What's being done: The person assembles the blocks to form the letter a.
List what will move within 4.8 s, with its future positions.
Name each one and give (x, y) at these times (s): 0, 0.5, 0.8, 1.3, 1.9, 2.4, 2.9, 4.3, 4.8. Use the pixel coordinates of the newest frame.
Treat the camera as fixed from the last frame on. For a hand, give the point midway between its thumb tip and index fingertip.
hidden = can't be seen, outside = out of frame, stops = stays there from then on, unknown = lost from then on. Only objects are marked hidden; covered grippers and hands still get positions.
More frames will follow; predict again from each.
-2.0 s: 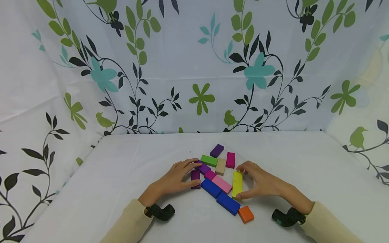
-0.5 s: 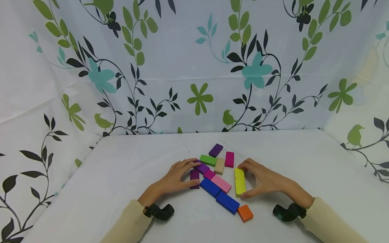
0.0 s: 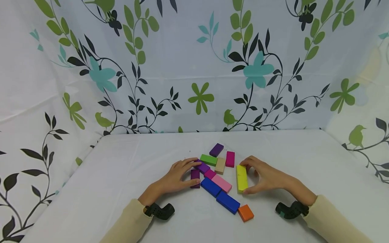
yellow block: (242, 179) (244, 174) (244, 170) (245, 165) (245, 160) (245, 159) (245, 158) (246, 162) (246, 162)
right hand: (237, 178) (240, 172) (240, 168) (241, 164) (241, 160) (241, 158) (240, 157) (232, 154) (228, 155)

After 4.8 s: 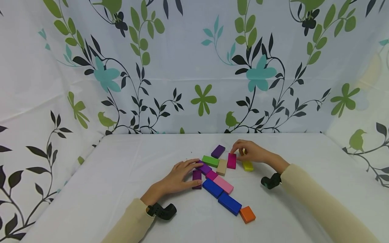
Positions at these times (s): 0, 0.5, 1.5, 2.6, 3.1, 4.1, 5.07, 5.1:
magenta rectangular block: (232, 161) (232, 161) (230, 156) (231, 153) (232, 153) (232, 152) (227, 151) (227, 151)

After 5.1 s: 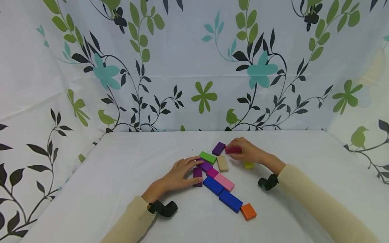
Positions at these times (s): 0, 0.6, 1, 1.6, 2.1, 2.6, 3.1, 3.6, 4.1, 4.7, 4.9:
right hand: (225, 152) (219, 159) (216, 155) (214, 150) (214, 150) (214, 150) (213, 152) (213, 155) stops

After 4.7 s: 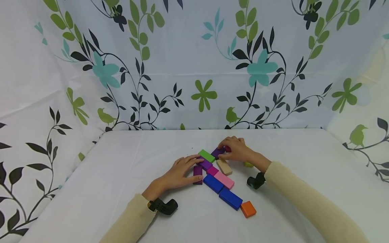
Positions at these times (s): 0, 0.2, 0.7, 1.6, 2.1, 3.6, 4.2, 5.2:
orange square block: (248, 209) (248, 209) (248, 209) (248, 209) (248, 209) (249, 209) (249, 208) (252, 200)
right hand: (215, 153) (216, 152) (219, 152) (224, 165) (229, 174) (247, 204) (247, 207) (250, 199)

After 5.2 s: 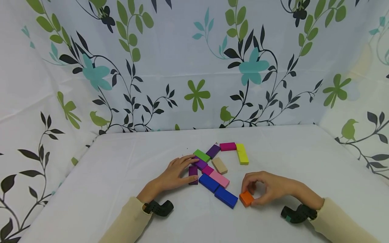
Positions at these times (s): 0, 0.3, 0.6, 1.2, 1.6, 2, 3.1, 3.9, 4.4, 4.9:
orange square block: (247, 198) (246, 193) (246, 187) (248, 179) (248, 174) (247, 171) (246, 167) (245, 167) (244, 166) (243, 165)
right hand: (244, 198) (244, 192) (244, 186) (246, 179) (245, 174) (243, 171) (243, 167) (241, 165) (234, 165) (224, 166)

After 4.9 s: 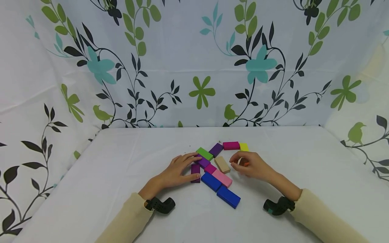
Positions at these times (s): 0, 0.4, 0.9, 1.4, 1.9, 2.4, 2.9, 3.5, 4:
natural wood block: (222, 165) (222, 164) (222, 164) (223, 165) (225, 166) (229, 167) (234, 168) stops
right hand: (228, 165) (222, 165) (220, 167) (221, 167) (222, 168) (226, 169) (230, 168) (233, 168) (240, 163)

